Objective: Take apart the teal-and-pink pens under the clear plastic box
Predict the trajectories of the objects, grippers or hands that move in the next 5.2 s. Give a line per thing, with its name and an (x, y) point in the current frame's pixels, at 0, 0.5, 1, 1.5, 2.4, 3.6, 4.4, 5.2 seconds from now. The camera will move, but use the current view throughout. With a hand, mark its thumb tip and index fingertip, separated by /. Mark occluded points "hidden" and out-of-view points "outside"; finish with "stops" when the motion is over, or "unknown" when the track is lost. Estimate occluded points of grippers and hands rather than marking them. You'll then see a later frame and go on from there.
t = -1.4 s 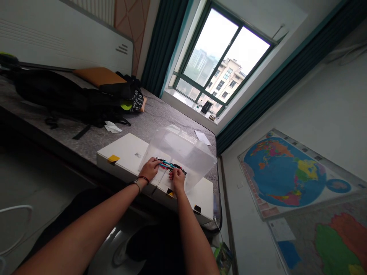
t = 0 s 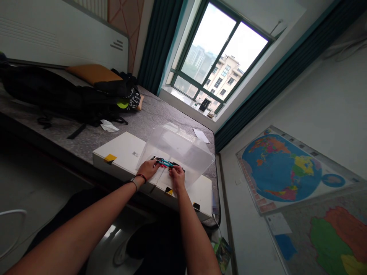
pink pen barrel with black grip: (164, 167) (165, 167) (165, 166) (166, 167) (174, 173) stops
left hand: (160, 163)/(159, 165) (163, 163)/(161, 165) (163, 164)/(160, 166) (164, 166)/(161, 163) (165, 168)/(162, 166) (165, 172)/(163, 170) stops
right hand: (172, 168)/(174, 167) (168, 170)/(169, 168) (165, 172)/(166, 169) (172, 168)/(171, 168) (178, 168)/(175, 168) (183, 174)/(183, 170) (181, 175)/(180, 171) unknown

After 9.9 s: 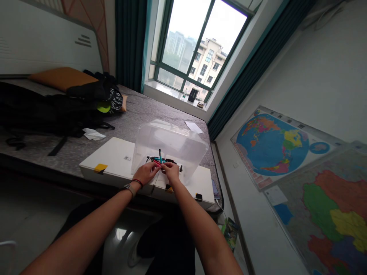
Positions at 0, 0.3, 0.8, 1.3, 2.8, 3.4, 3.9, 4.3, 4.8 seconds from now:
left hand: (160, 168)/(158, 169) (160, 169)/(158, 163) (155, 165)/(158, 161) stops
right hand: (161, 165)/(161, 164) (158, 163)/(159, 164) (175, 163)/(174, 163) (174, 164)/(173, 164) (172, 162)/(169, 170) (170, 163)/(170, 169) unknown

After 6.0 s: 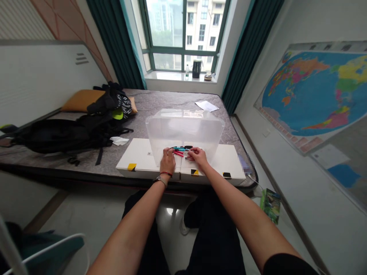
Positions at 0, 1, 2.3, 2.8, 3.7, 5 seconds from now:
teal pen barrel: (182, 150) hidden (163, 156) (165, 153) stops
left hand: (173, 154)/(174, 149) (177, 158)/(178, 155) (179, 159)/(178, 160) stops
right hand: (188, 151)/(190, 150) (163, 156)/(160, 157) (169, 153)/(168, 154) (177, 145)/(176, 144) (179, 154)/(180, 153) (202, 155)/(197, 152)

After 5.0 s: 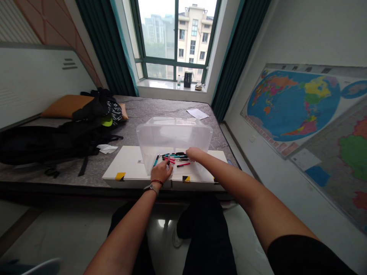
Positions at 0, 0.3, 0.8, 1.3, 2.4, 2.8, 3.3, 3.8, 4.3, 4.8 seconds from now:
right hand: (193, 162)/(188, 159) (191, 161)/(187, 158) (190, 159)/(187, 157) (171, 154)/(170, 154) (188, 162)/(186, 158) (186, 158)/(185, 156) (171, 155)/(168, 154) (177, 155)/(174, 154) (181, 164)/(180, 160) (180, 158)/(180, 157)

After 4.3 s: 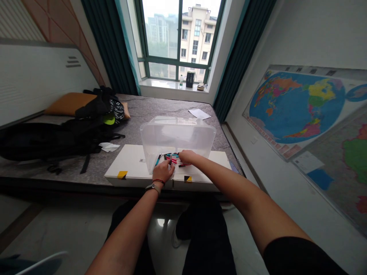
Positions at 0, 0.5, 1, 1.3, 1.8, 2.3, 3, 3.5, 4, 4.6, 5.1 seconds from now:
thin pen ink refill: hidden hidden (180, 145) (181, 141) (171, 147) (172, 152) stops
right hand: (183, 163)/(181, 160) (182, 157)/(182, 157) (179, 146)/(177, 143) (176, 144)/(177, 147) (170, 152)/(170, 152) (183, 158)/(181, 158) (182, 160)/(181, 160) (181, 158)/(181, 159) (181, 159)/(180, 158) (178, 159)/(178, 156) (182, 160)/(181, 158)

